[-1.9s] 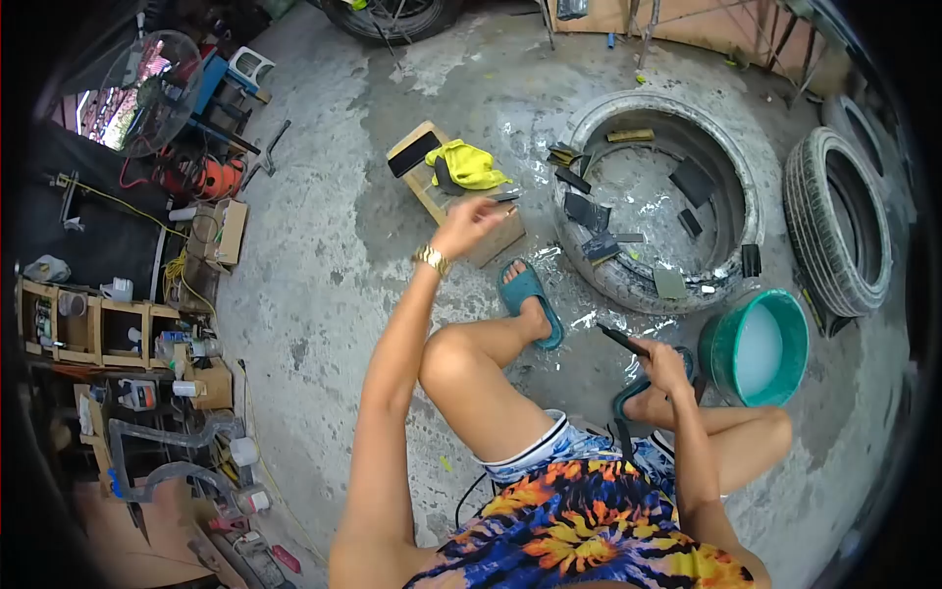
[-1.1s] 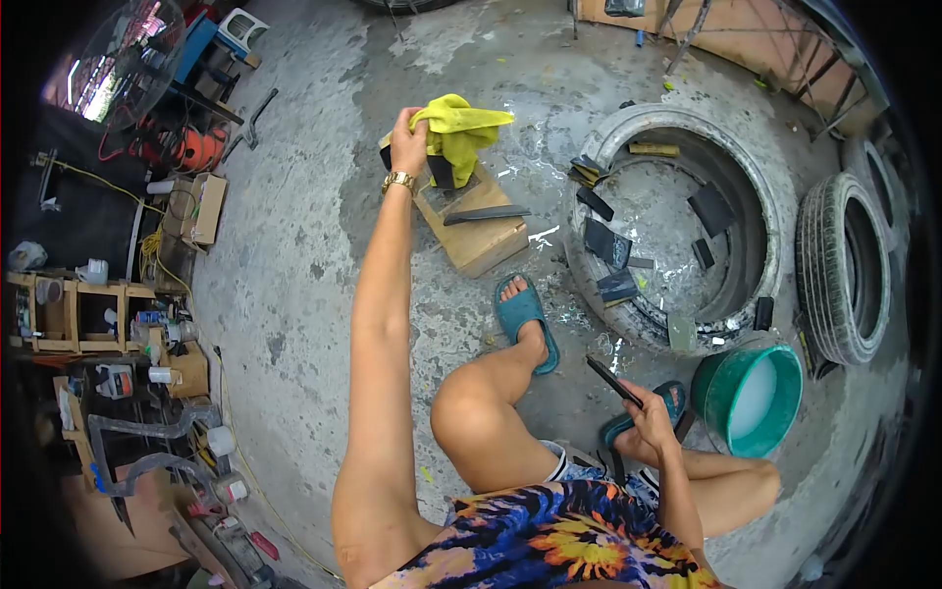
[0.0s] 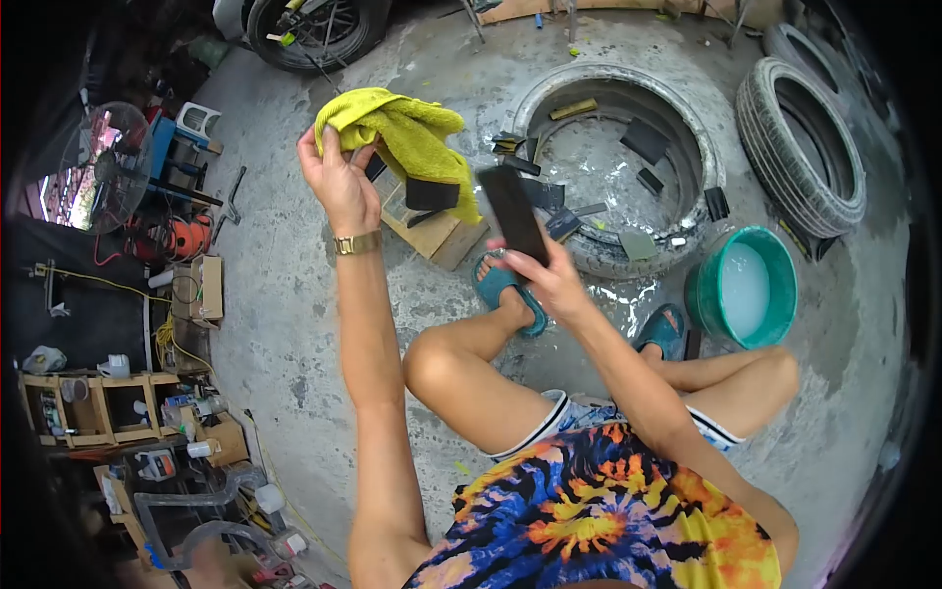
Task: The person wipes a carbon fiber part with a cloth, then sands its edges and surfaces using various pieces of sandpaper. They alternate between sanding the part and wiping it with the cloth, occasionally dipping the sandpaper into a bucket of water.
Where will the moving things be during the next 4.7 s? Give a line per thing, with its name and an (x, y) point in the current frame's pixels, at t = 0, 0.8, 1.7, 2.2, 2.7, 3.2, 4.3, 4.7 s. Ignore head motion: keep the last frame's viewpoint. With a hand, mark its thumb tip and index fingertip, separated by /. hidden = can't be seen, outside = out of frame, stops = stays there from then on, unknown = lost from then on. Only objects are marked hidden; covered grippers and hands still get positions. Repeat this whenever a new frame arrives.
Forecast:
yellow cloth: (400, 135) (297, 258) (470, 321) (605, 313) (568, 329) (546, 321) (587, 315) (586, 332)
long carbon fiber part: (512, 215) (609, 213) (613, 237) (571, 276) (566, 316) (548, 321) (561, 296) (565, 288)
left hand: (326, 126)/(325, 122) (229, 285)/(236, 252) (415, 345)/(416, 302) (609, 321)/(552, 281) (546, 291)/(524, 261) (510, 283)/(515, 257) (562, 280)/(533, 261) (560, 294)/(557, 280)
right hand: (509, 258)/(511, 202) (602, 221)/(591, 221) (610, 257)/(599, 261) (610, 316)/(574, 295) (599, 359)/(574, 328) (586, 348)/(580, 331) (596, 317)/(602, 293) (590, 338)/(597, 301)

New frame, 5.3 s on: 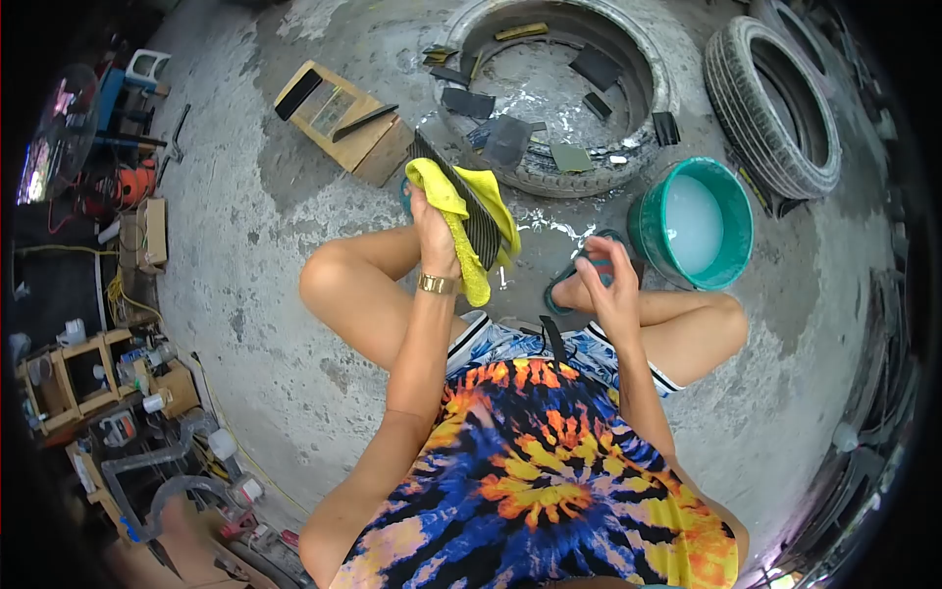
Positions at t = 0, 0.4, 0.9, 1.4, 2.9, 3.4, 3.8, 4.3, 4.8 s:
yellow cloth: (468, 224) (506, 247) (429, 202) (475, 220) (430, 235) (370, 220) (406, 253) (431, 262) (426, 252)
long carbon fiber part: (464, 206) (463, 186) (485, 262) (442, 196) (461, 264) (470, 218) (430, 191) (436, 199) (437, 191)
left hand: (442, 178)/(445, 171) (485, 224)/(463, 199) (397, 170)/(394, 156) (432, 213)/(440, 195) (400, 201)/(411, 184) (312, 194)/(340, 181) (374, 201)/(399, 209) (400, 206)/(444, 183) (419, 188)/(425, 205)
right hand: (574, 271)/(587, 244) (513, 245)/(514, 233) (523, 302)/(526, 295) (481, 261)/(476, 240) (491, 291)/(478, 251) (523, 259)/(501, 239) (490, 233)/(467, 210) (495, 235)/(455, 226) (500, 236)/(458, 255)

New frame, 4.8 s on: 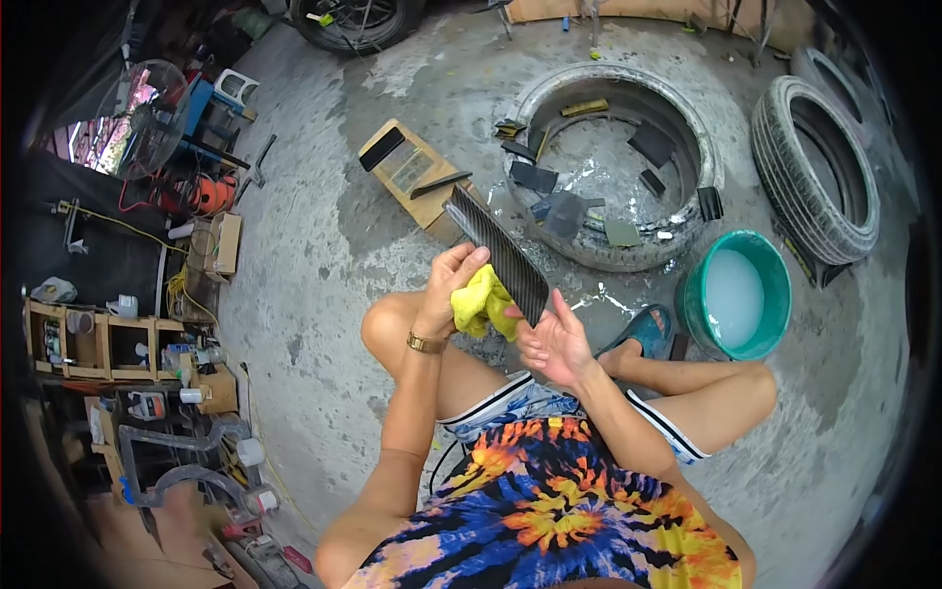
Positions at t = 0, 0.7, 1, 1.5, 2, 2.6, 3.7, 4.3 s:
yellow cloth: (483, 303) (445, 317) (511, 332) (565, 317) (581, 262) (576, 210) (615, 351) (679, 252)
long carbon fiber part: (497, 253) (440, 267) (399, 251) (391, 256) (413, 277) (480, 283) (461, 235) (519, 161)
left hand: (483, 249)/(486, 264) (428, 258)/(460, 260) (383, 246)/(419, 239) (378, 252)/(414, 244) (399, 267)/(443, 276) (464, 280)/(501, 280) (442, 226)/(481, 219) (495, 145)/(508, 158)
right hand: (547, 297)/(510, 310) (471, 342)/(472, 331) (515, 350)/(522, 323) (545, 339)/(554, 326) (557, 303)/(545, 271) (577, 228)/(567, 192) (627, 346)/(624, 330) (733, 206)/(702, 199)

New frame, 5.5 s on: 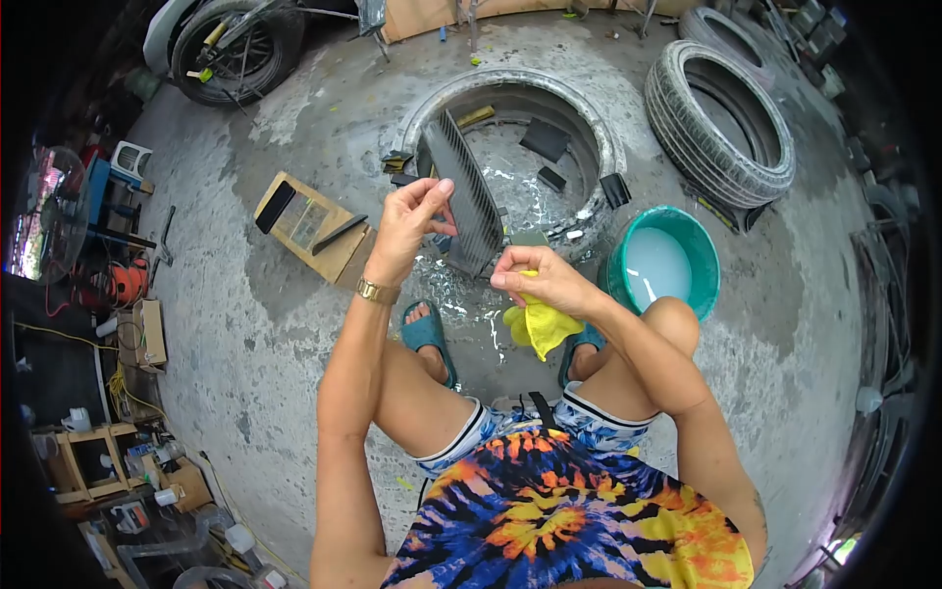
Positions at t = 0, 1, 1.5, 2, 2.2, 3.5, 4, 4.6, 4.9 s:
yellow cloth: (540, 322) (534, 328) (532, 325) (532, 326) (532, 326) (523, 343) (523, 349) stops
long carbon fiber part: (465, 194) (474, 203) (488, 207) (477, 212) (474, 212) (471, 235) (469, 247) (470, 244) (473, 237)
left hand: (447, 181)/(455, 194) (458, 192)/(462, 210) (503, 233)/(467, 177) (480, 202)/(440, 164) (464, 185)/(438, 171) (345, 376)/(339, 332) (432, 282)/(463, 222) (468, 319)/(480, 260) (486, 346)/(510, 303)
right hand: (492, 276)/(502, 284) (496, 283)/(499, 294) (500, 274)/(502, 289) (503, 274)/(504, 287) (503, 275)/(505, 289) (500, 303)/(503, 323) (497, 320)/(505, 333) (500, 327)/(509, 341) (501, 318)/(503, 336)

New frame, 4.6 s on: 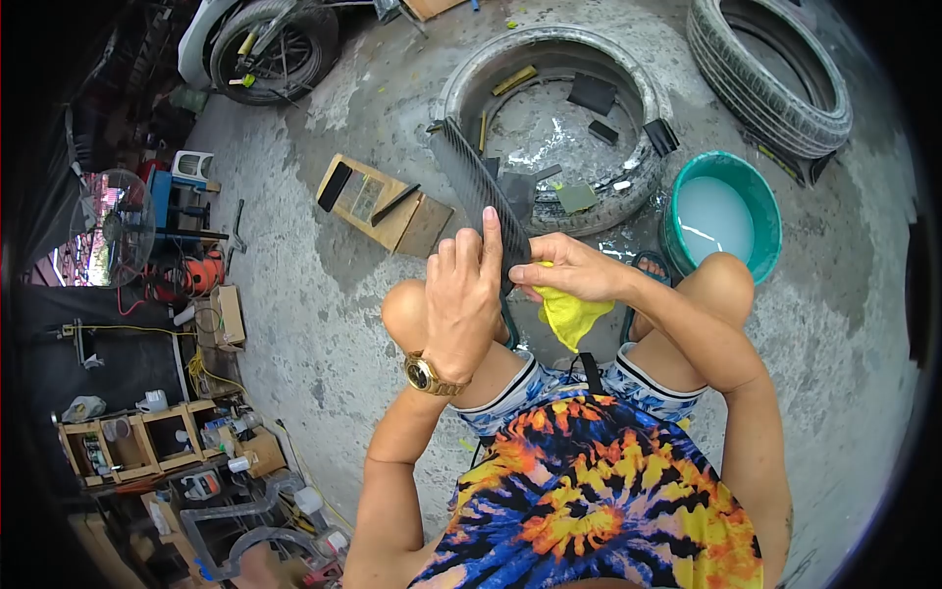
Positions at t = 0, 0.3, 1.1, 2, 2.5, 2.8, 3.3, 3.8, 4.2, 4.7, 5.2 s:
yellow cloth: (570, 311) (573, 306) (704, 248) (729, 335) (756, 326) stops
long carbon fiber part: (478, 196) (481, 189) (466, 195) (468, 221) (451, 205) (467, 211) (440, 216) (402, 225) (404, 218) (404, 222) (458, 233)
folded dark sandpaper with yellow backing: hidden hidden hidden (476, 168) (476, 168) (476, 168) (476, 168) (476, 168) (460, 167) (456, 150) (487, 186)
left hand: (485, 270)/(487, 210) (502, 296)/(519, 251) (452, 196)/(455, 191) (451, 220)/(446, 200) (434, 202)/(428, 189) (449, 209)/(445, 194) (423, 213)/(421, 202) (384, 226)/(379, 218) (393, 221)/(382, 217) (390, 224)/(386, 218) (446, 226)/(457, 195)
right hand: (513, 276)/(527, 292) (515, 267)/(522, 287) (697, 219)/(677, 194) (707, 293)/(719, 252) (598, 471)/(676, 388) outside/(309, 587) (606, 565)/(605, 436) (534, 120)/(526, 123) (464, 177)/(472, 165) (467, 143)/(472, 144) (498, 181)/(509, 178)

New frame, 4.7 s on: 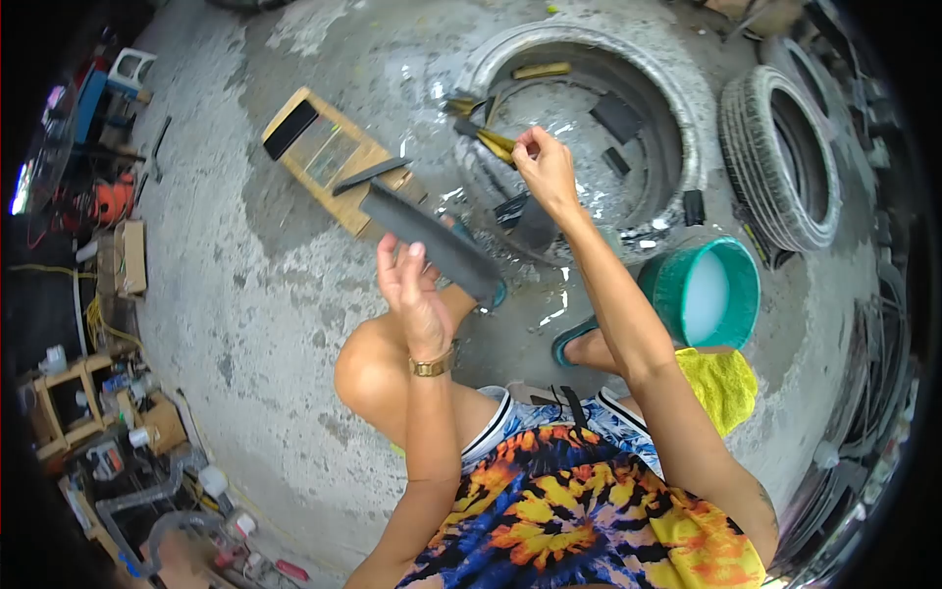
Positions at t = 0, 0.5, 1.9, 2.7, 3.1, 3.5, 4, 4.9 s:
long carbon fiber part: (433, 240) (542, 304) (554, 304) (440, 256) (448, 264) (454, 266) (471, 245) (473, 252)
folded dark sandpaper with yellow backing: (497, 146) (574, 238) (592, 298) (479, 184) (496, 180) stops
gray sandpaper sheet: (536, 225) (536, 225) (536, 225) (536, 225) (541, 220) (658, 149) (688, 170) (695, 173)
left hand: (415, 242)/(401, 223) (538, 298)/(548, 248) (545, 313)/(558, 275) (421, 254)/(422, 232) (430, 258)/(431, 232) (435, 260)/(434, 234) (453, 242)/(449, 226) (458, 246)/(446, 227)
right hand: (520, 145)/(523, 147) (596, 242)/(604, 239) (591, 315)/(597, 279) (499, 193)/(498, 175) (554, 201)/(550, 193) (681, 155)/(680, 147) (704, 178)/(705, 176) (530, 239)/(523, 216)

